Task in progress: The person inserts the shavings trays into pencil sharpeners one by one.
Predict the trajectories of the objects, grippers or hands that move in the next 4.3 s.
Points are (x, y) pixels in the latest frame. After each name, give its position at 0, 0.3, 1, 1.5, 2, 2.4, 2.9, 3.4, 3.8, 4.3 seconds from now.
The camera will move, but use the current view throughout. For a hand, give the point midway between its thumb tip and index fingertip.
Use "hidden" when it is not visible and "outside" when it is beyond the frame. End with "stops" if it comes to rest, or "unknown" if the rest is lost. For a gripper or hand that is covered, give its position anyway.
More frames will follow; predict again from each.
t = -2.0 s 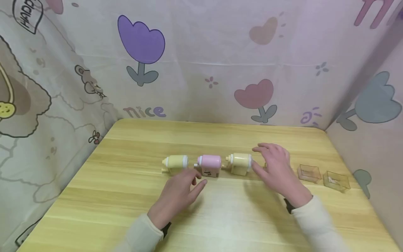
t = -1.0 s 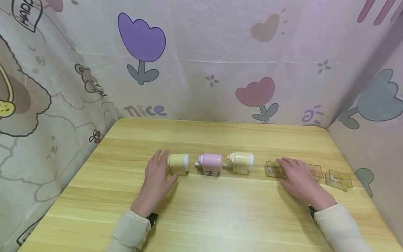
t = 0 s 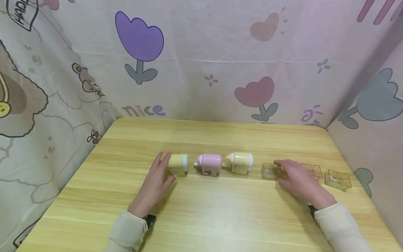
yellow bottle-shaped pencil sharpener: (177, 164) (177, 164) (177, 164) (177, 164) (177, 166) (188, 178) (202, 184) stops
clear yellow shavings tray: (272, 171) (266, 176) (257, 183) (255, 185) (255, 183) (255, 183) (255, 184) (254, 185) (251, 185) (245, 186)
left hand: (168, 165) (167, 165) (168, 166) (169, 167) (168, 168) (180, 178) (194, 185) stops
right hand: (274, 172) (269, 176) (260, 185) (258, 186) (257, 186) (257, 185) (257, 185) (256, 187) (254, 187) (247, 187)

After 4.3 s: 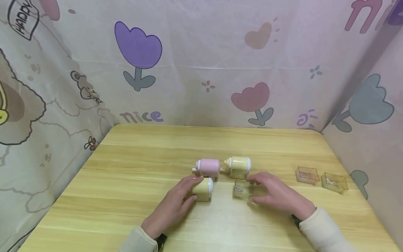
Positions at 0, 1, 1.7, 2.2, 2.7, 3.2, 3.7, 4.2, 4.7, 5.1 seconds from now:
clear yellow shavings tray: (243, 190) (232, 190) (231, 192) (228, 190) (228, 189) (227, 191) (225, 192) (221, 192) (218, 193) (217, 196)
right hand: (246, 191) (234, 192) (234, 194) (230, 192) (230, 191) (228, 193) (226, 195) (223, 195) (220, 196) (219, 197)

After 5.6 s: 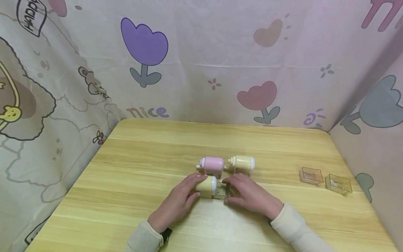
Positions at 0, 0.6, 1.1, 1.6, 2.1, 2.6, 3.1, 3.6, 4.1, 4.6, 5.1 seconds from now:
yellow bottle-shaped pencil sharpener: (205, 186) (205, 186) (206, 186) (205, 186) (206, 186) (206, 186) (206, 186) (189, 174) (182, 167) stops
right hand: (222, 193) (218, 193) (215, 192) (211, 190) (207, 190) (206, 189) (205, 190) (229, 189) (277, 173) (305, 170) (311, 177)

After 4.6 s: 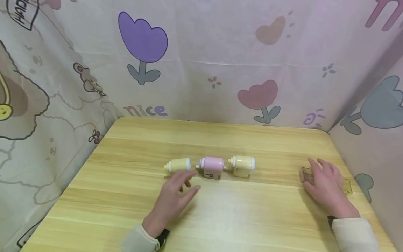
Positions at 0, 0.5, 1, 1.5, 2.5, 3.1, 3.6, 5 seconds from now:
pink pencil sharpener: (212, 167) (212, 167) (212, 167) (212, 167) (212, 167) (212, 167) (212, 167) (215, 178)
clear pink shavings tray: (307, 175) (309, 177) (303, 177) (281, 181) (258, 194) (255, 197) stops
left hand: (193, 183) (204, 201) (203, 204) (203, 204) (203, 204) (203, 205) (207, 197) (207, 177)
right hand: (305, 171) (311, 177) (307, 178) (285, 183) (261, 196) (257, 200) stops

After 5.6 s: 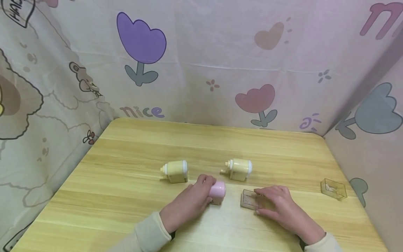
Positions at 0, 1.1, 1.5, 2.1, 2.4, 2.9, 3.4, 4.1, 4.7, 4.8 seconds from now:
clear pink shavings tray: (251, 200) (245, 200) (240, 197) (237, 194) (235, 195) (232, 196) (230, 197) (228, 198) stops
right hand: (253, 204) (246, 203) (242, 199) (239, 197) (237, 198) (233, 199) (231, 201) (224, 200) (221, 199) (220, 200)

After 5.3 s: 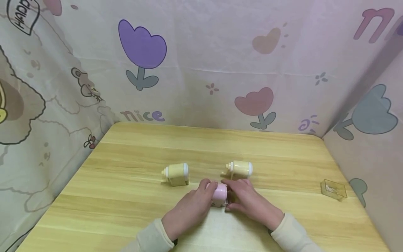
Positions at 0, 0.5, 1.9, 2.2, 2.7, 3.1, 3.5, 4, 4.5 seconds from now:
pink pencil sharpener: (218, 194) (218, 194) (218, 194) (218, 194) (217, 194) (217, 178) (213, 174) stops
left hand: (211, 194) (210, 193) (211, 193) (211, 193) (209, 192) (209, 177) (205, 172) (215, 199) (216, 217)
right hand: (220, 197) (217, 199) (214, 199) (213, 200) (219, 196) (251, 191) (289, 183) (321, 182) (330, 188)

